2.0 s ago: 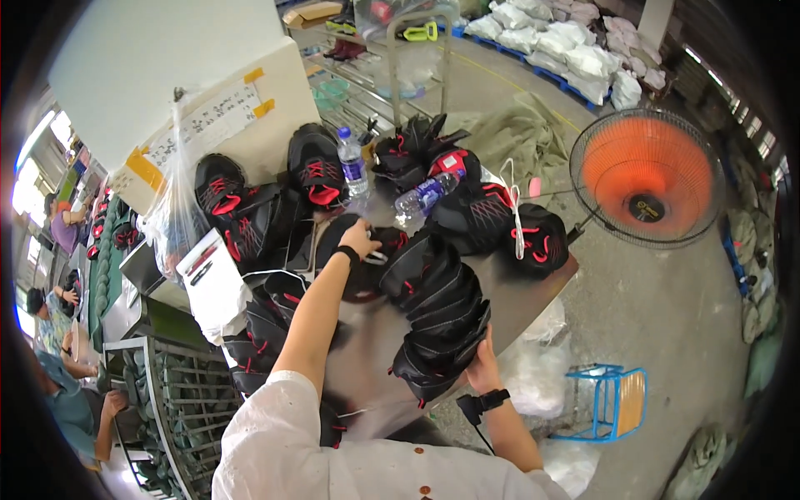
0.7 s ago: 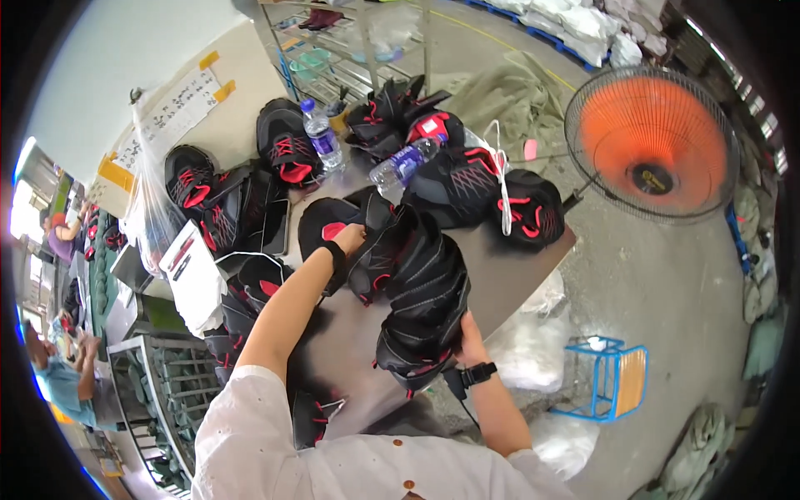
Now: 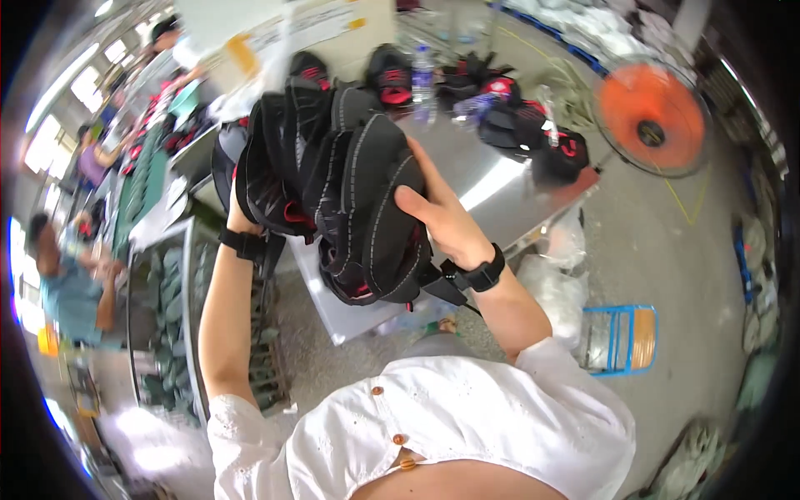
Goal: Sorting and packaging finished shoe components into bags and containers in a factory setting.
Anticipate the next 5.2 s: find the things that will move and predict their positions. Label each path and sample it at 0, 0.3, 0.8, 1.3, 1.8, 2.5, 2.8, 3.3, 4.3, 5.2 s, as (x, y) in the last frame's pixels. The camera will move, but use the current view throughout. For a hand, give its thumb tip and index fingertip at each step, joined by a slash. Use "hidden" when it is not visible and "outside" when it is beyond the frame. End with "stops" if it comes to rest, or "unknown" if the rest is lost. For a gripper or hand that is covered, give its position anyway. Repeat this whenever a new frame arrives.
stack of black and red shoe uppers: (331, 187) (200, 340) (174, 415) (186, 464) (160, 475) (134, 464) (105, 423) (81, 390) (64, 302) (75, 217)
left hand: (254, 161)/(271, 141) (165, 344)/(171, 319) (164, 428)/(161, 408) (192, 473)/(186, 471) (176, 486)/(166, 481) (125, 450)/(126, 443) (99, 411)/(100, 405) (79, 377)/(80, 372) (64, 301)/(65, 297) (79, 207)/(81, 206)
right hand: (400, 193)/(407, 146) (205, 345)/(206, 279) (177, 401)/(156, 364) (179, 436)/(176, 424) (163, 460)/(155, 440) (122, 453)/(122, 450) (102, 416)/(102, 408) (78, 385)/(78, 380) (66, 303)/(67, 294) (72, 227)/(74, 219)

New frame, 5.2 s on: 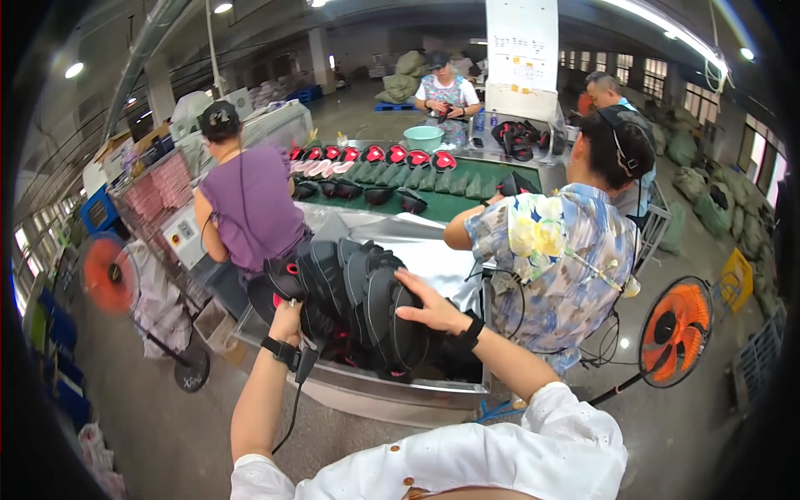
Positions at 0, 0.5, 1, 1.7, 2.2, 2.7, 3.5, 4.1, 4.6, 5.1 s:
stack of black and red shoe uppers: (350, 300) (368, 289) (360, 303) (361, 318) stops
white tie string: hidden hidden hidden (517, 497) outside (701, 442) (723, 306) (703, 246) (692, 213) (669, 182)
left hand: (301, 295)/(310, 289) (355, 307)/(360, 303) (327, 311)/(331, 313) (529, 482)/(506, 497) (651, 498)/outside (696, 444)/(692, 445) (723, 305)/(722, 309) (703, 246)/(702, 246) (690, 212)/(689, 211) (669, 182)/(668, 180)
right hand: (399, 314)/(398, 275) (392, 317)/(397, 279) (391, 343)/(395, 306) outside outside (712, 434)/(707, 438) (726, 326)/(725, 330) (706, 254)/(705, 257) (695, 216)/(694, 218) (670, 184)/(671, 188)

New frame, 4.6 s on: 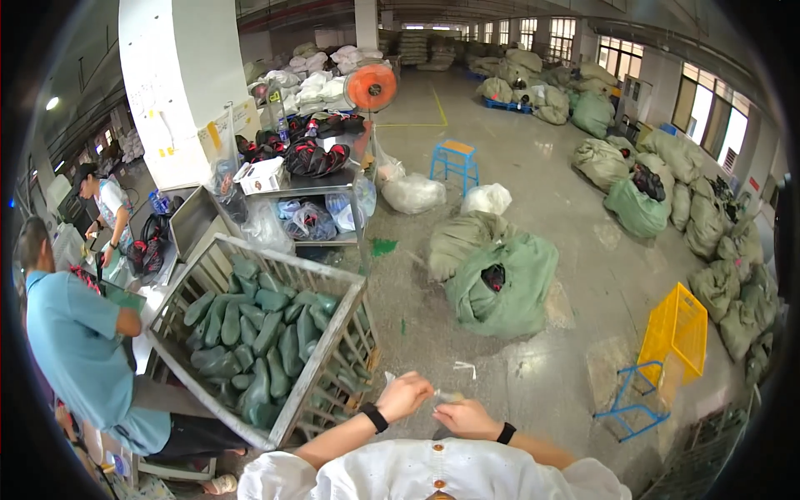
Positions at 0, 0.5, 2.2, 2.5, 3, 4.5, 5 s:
stack of black and red shoe uppers: (315, 157) (315, 157) (319, 182) (315, 176) (332, 170) (206, 195) (184, 225)
white tie string: (440, 395) (413, 260) hidden (303, 149) hidden (180, 238) (165, 271)
white tie string: hidden hidden hidden hidden hidden (205, 161) (179, 196)
left hand: (429, 392)/(427, 389) (401, 267)/(405, 258) (306, 160)/(309, 157) (302, 149)/(299, 153) (313, 141)/(314, 142) (162, 235)/(166, 235) (147, 272)/(152, 270)
right hand: (436, 417)/(440, 416) (405, 271)/(410, 281) (361, 177)/(361, 175) (353, 160)/(356, 163) (358, 157)/(354, 162) (209, 150)/(213, 153) (174, 179)/(181, 180)

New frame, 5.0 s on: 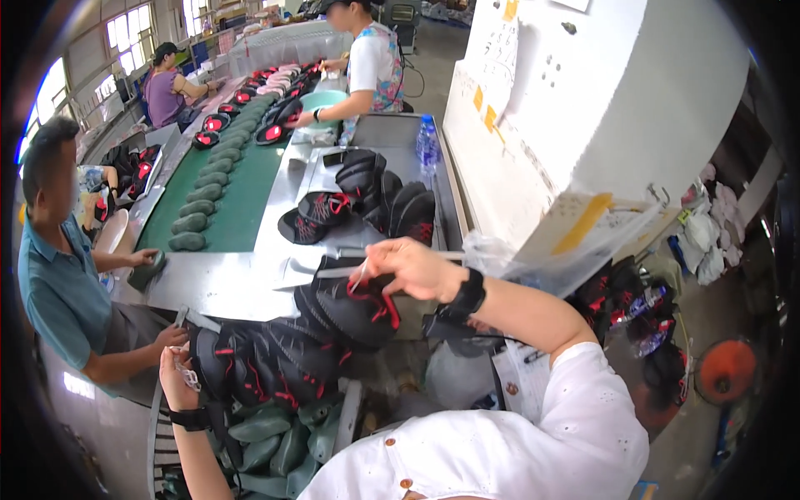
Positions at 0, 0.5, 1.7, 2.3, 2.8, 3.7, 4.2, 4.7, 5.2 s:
stack of black and red shoe uppers: (298, 344) (331, 133) (389, 160) (414, 189) (403, 191) stops
white tie string: (189, 376) (274, 126) hidden hidden hidden (426, 439) outside (556, 450) (540, 499)
white tie string: (359, 275) (377, 111) (401, 194) (453, 201) (428, 230) (509, 360) outside (550, 482) (567, 481)
left hand: (167, 346)/(177, 351) (261, 92)/(271, 95) (369, 84)/(370, 81) (383, 151)/(388, 143) (400, 255)/(420, 241) (480, 419)/(491, 419) (585, 473)/(560, 492) (546, 452)/(558, 447) outside
right hand: (368, 248)/(377, 274) (406, 107)/(402, 129) (421, 192)/(406, 193) (456, 204)/(447, 205) (424, 248)/(422, 236) (612, 386)/(596, 392) (540, 499)/(556, 471) outside/(550, 498) (579, 485)/(578, 480)

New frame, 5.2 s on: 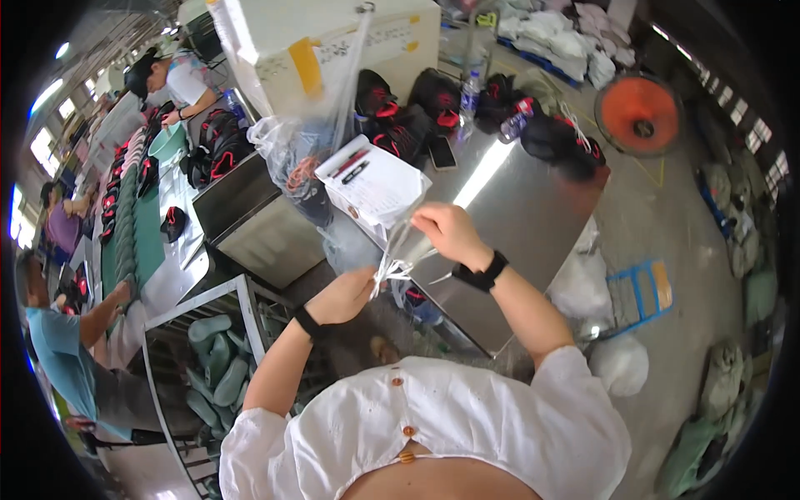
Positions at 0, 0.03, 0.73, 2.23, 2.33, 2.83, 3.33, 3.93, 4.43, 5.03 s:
white tie string: (390, 270) (384, 267) (394, 294) (327, 199) (322, 190) (328, 172) (335, 178) (325, 106) hidden hidden
white tie string: (402, 237) (398, 234) (393, 263) (330, 199) (328, 193) (332, 171) (337, 178) (328, 103) hidden hidden
left hand: (372, 288)/(374, 289) (369, 286)/(374, 288) (383, 297)/(383, 291) (320, 202)/(318, 202) (315, 191)/(315, 192) (326, 169)/(327, 174) (331, 180)/(329, 178) (316, 139)/(319, 132) (312, 164)/(306, 159) (286, 169)/(280, 155)
right hand: (409, 231)/(411, 230) (412, 228)/(413, 226) (401, 254)/(403, 253) (337, 185)/(336, 187) (333, 196)/(331, 197) (345, 186)/(348, 187) (342, 175)/(347, 174) (348, 91)/(350, 89) (333, 128)/(331, 130) (294, 139)/(292, 139)

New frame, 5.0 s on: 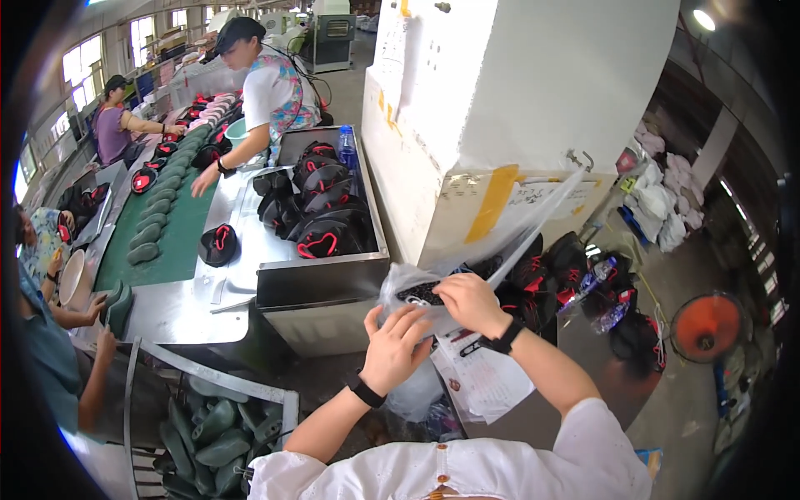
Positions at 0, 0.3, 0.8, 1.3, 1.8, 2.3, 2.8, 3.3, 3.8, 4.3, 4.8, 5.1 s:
clear plastic bag of strings: (422, 294) (445, 318) (479, 376) (479, 376) hidden hidden hidden hidden hidden hidden hidden hidden
left hand: (425, 344)/(428, 326) (409, 406)/(410, 378) unknown
right hand: (442, 296)/(438, 292) (475, 368)/(469, 357) (489, 495)/(484, 491) outside outside outside outside unknown

